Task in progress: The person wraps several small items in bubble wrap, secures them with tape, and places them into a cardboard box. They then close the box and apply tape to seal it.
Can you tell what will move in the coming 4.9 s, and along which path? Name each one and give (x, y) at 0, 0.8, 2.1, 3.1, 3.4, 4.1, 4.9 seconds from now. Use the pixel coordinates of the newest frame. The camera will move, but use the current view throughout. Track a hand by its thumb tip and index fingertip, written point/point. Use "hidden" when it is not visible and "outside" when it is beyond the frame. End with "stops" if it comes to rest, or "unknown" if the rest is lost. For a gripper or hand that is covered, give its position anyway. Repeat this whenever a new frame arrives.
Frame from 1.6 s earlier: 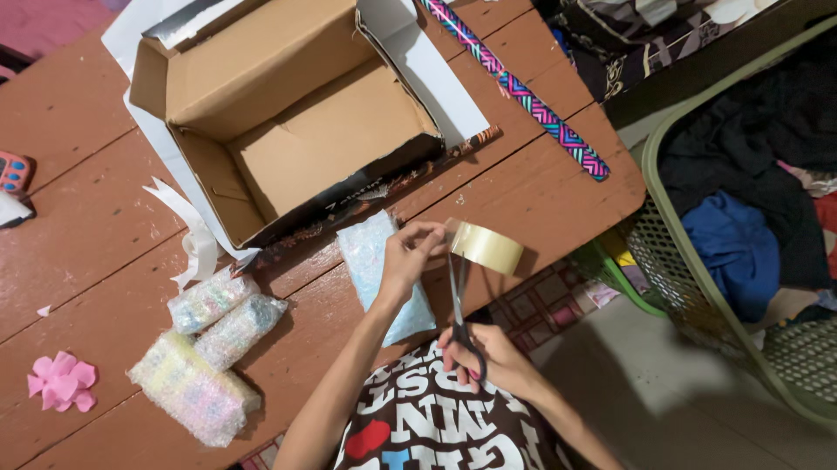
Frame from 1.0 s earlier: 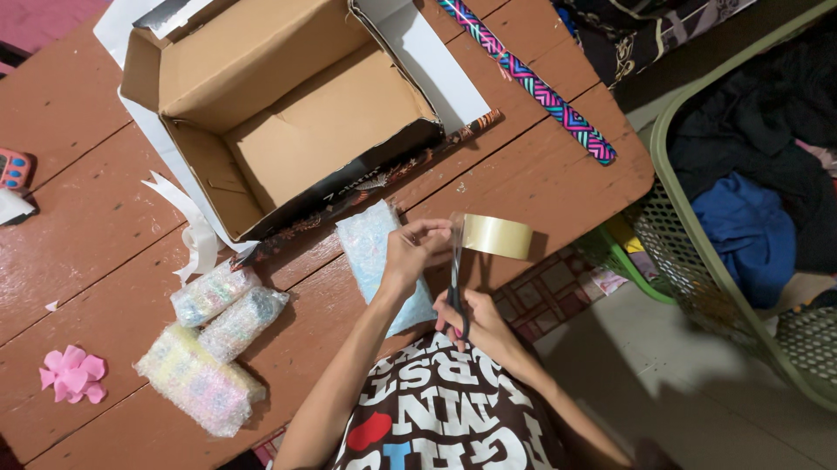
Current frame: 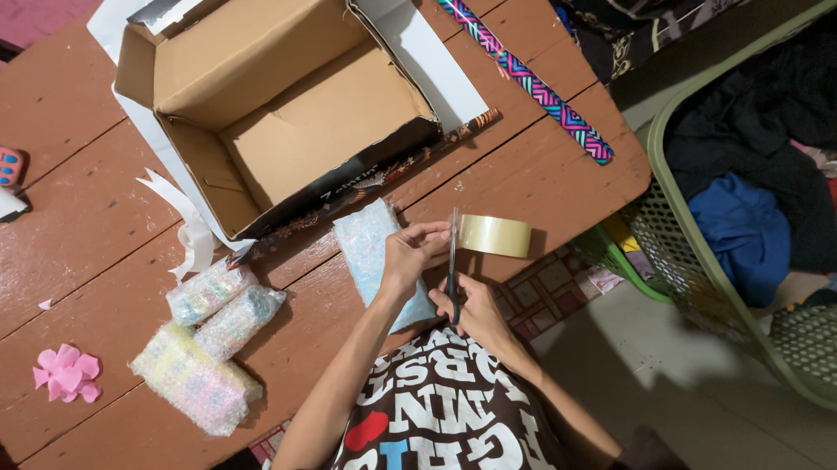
black-handled scissors: (452, 270) (456, 263) (540, 190) (475, 336) (472, 335) (461, 329) (461, 265)
roll of clear tape: (494, 235) (496, 236) (496, 207) (503, 212) stops
left hand: (445, 234)/(447, 226) (448, 240)/(451, 229) (408, 240)/(417, 231) (390, 336)/(408, 302) (396, 337)/(415, 307) (402, 346)/(424, 313) (362, 310)/(366, 255)
right hand: (433, 293)/(441, 298) (438, 284)/(444, 287) (514, 202)/(533, 198) (486, 397)/(482, 352) (480, 394)/(478, 349) (466, 384)/(462, 340) (443, 297)/(453, 269)

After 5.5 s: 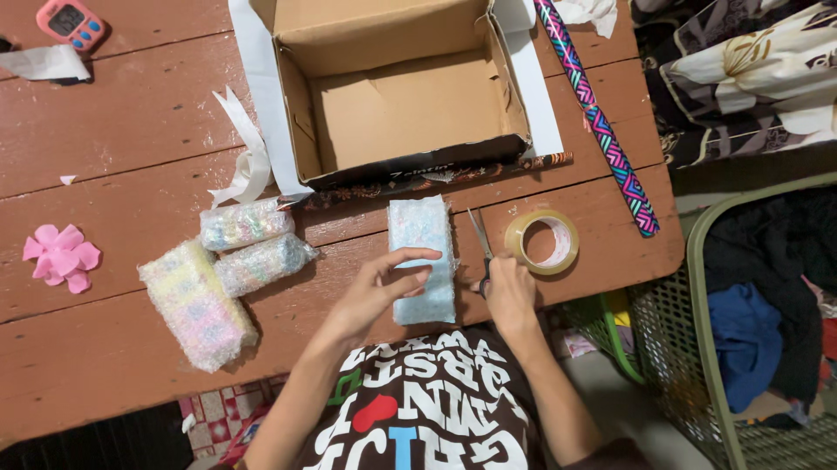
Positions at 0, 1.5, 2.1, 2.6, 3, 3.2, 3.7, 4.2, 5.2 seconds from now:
black-handled scissors: (488, 256) (456, 251) stops
light blue bubble-wrapped packet: (421, 260) (422, 262) (411, 266) (394, 266) (391, 266) stops
left hand: (427, 276)/(439, 260) (403, 266)/(392, 242) (412, 268)/(366, 239) (403, 281)/(376, 261) (378, 274)/(372, 271) (384, 279)/(377, 269) (385, 292)/(384, 264) (391, 289)/(389, 266) (390, 287)/(390, 262)
right hand: (474, 277)/(494, 269) (450, 272)/(474, 230) (429, 272)/(459, 229) (406, 266)/(438, 220) (394, 264)/(434, 215) (391, 265)/(429, 216) (399, 261)/(428, 216) (406, 243)/(408, 241) (395, 252)/(397, 241)

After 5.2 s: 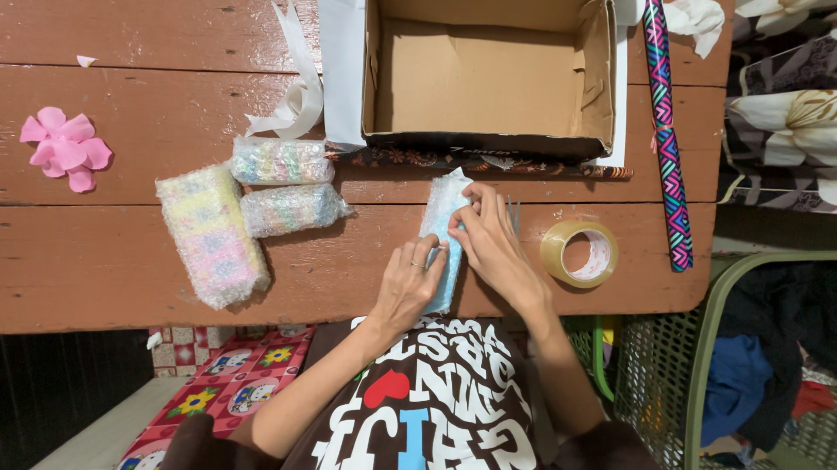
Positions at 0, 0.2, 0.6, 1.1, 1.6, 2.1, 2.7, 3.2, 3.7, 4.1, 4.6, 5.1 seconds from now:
left hand: (434, 266)/(443, 240) (434, 267)/(443, 242) (433, 266)/(442, 241) (433, 264)/(443, 240) (439, 258)/(433, 231) (439, 259)/(417, 222) (432, 274)/(433, 259) (434, 281)/(441, 255) (442, 284)/(438, 256) (452, 300)/(432, 258) (447, 289)/(430, 257) (448, 288)/(431, 261)
right hand: (451, 231)/(457, 220) (452, 234)/(455, 220) (449, 233)/(451, 213) (456, 216)/(463, 202) (449, 251)/(457, 231) (459, 259)/(471, 243) (438, 265)/(478, 220) (442, 263)/(477, 222) (446, 261)/(476, 222) (440, 245)/(479, 209) (453, 244)/(463, 231) (438, 258)/(444, 252)

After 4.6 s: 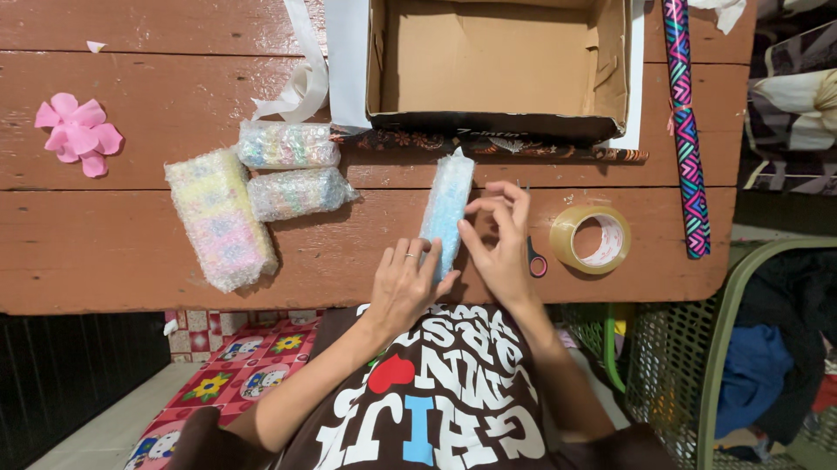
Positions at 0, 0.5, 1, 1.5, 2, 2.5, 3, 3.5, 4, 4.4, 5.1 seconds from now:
light blue bubble-wrapped packet: (446, 219) (446, 219) (446, 218) (445, 218) (446, 218) (445, 218) (446, 218) (446, 224) (452, 226) (453, 227) (474, 213)
left hand: (453, 272)/(436, 238) (454, 271)/(437, 242) (454, 270)/(436, 248) (452, 268)/(436, 250) (450, 268)/(437, 247) (450, 269)/(434, 252) (454, 271)/(433, 257) (433, 256)/(419, 237) (435, 255)/(425, 247) (433, 254)/(424, 237) (490, 298)/(493, 229)
right hand: (460, 225)/(469, 212) (444, 240)/(450, 233) (445, 239)/(449, 233) (442, 236)/(449, 233) (441, 240)/(450, 234) (439, 237)/(450, 231) (445, 227)/(459, 204) (454, 232)/(482, 194) (446, 258)/(478, 212) (445, 249)/(477, 212) (488, 225)/(494, 198)

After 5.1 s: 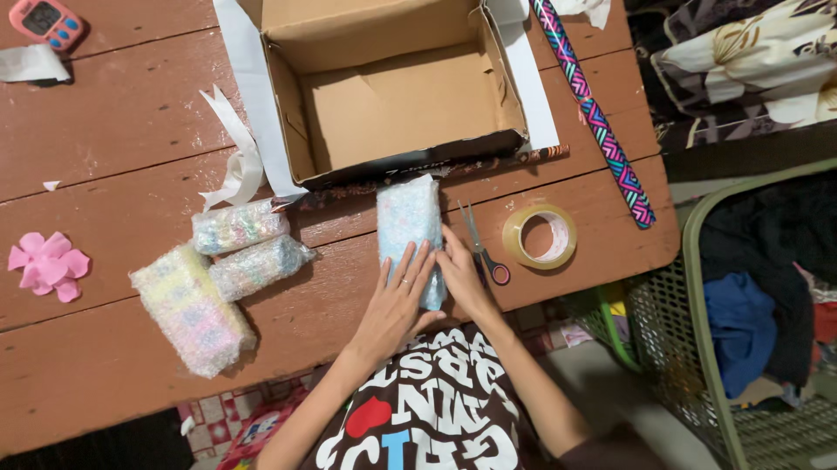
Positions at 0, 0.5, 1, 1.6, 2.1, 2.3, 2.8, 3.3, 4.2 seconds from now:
black-handled scissors: (479, 248) (486, 251) (485, 275) (578, 244) (560, 261) (549, 265) (542, 278) (542, 263) (476, 297)
roll of clear tape: (539, 235) (539, 235) (539, 235) (534, 238) (516, 240) (511, 245) (511, 247) (520, 236) (522, 239)
left hand: (447, 317)/(430, 253) (441, 264)/(433, 215) (451, 260)/(445, 214) (521, 213)/(508, 215) (490, 210)/(486, 224) (481, 223)/(477, 228) (480, 229)/(476, 224) (490, 213)/(481, 213) (477, 224)/(482, 225)
right hand: (435, 249)/(435, 223) (490, 282)/(500, 255) (496, 298)/(500, 277) (546, 252)/(569, 245) (528, 259)/(561, 252) (520, 263)/(553, 255) (508, 268)/(545, 265) (520, 263)/(556, 246) (471, 309)/(460, 316)

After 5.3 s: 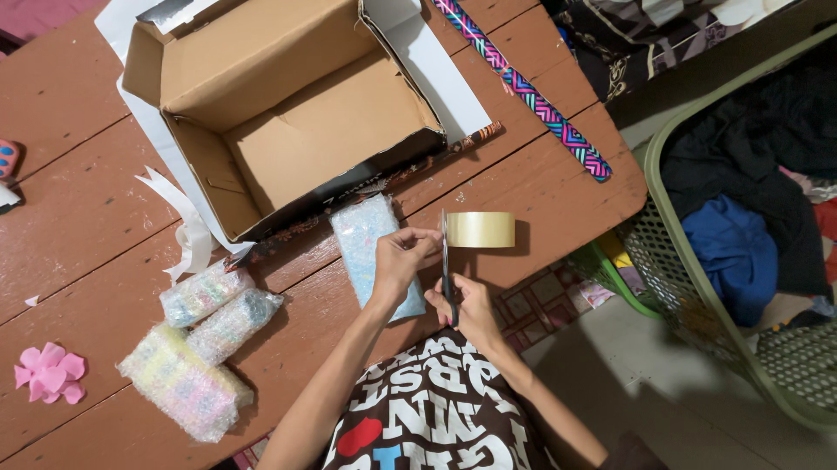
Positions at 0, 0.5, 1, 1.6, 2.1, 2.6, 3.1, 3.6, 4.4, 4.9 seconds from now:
black-handled scissors: (446, 275) (447, 273) (447, 258) (553, 264) (532, 206) (535, 216) (499, 254) (495, 258) (466, 255) (474, 342)
roll of clear tape: (480, 230) (481, 230) (483, 231) (501, 229) (485, 231) (479, 234) stops
small piece of clear tape: hidden hidden hidden (440, 229) (431, 239) (425, 248) (433, 298) (425, 300) (419, 303) (408, 306)
left hand: (431, 236)/(437, 236) (435, 237)/(439, 237) (436, 239)/(441, 240) (434, 245)/(438, 239) (423, 250)/(427, 241) (402, 273)/(418, 260) (411, 312)/(427, 300) (405, 313)/(421, 295) (405, 325)/(423, 294) (397, 331)/(414, 295)
right hand: (427, 293)/(436, 297) (427, 290)/(438, 294) (431, 276)/(439, 282) (529, 253)/(558, 238) (502, 220)/(523, 214) (505, 231)/(532, 221) (452, 286)/(469, 266) (443, 286)/(464, 268) (431, 290)/(443, 270) (483, 401)/(472, 360)

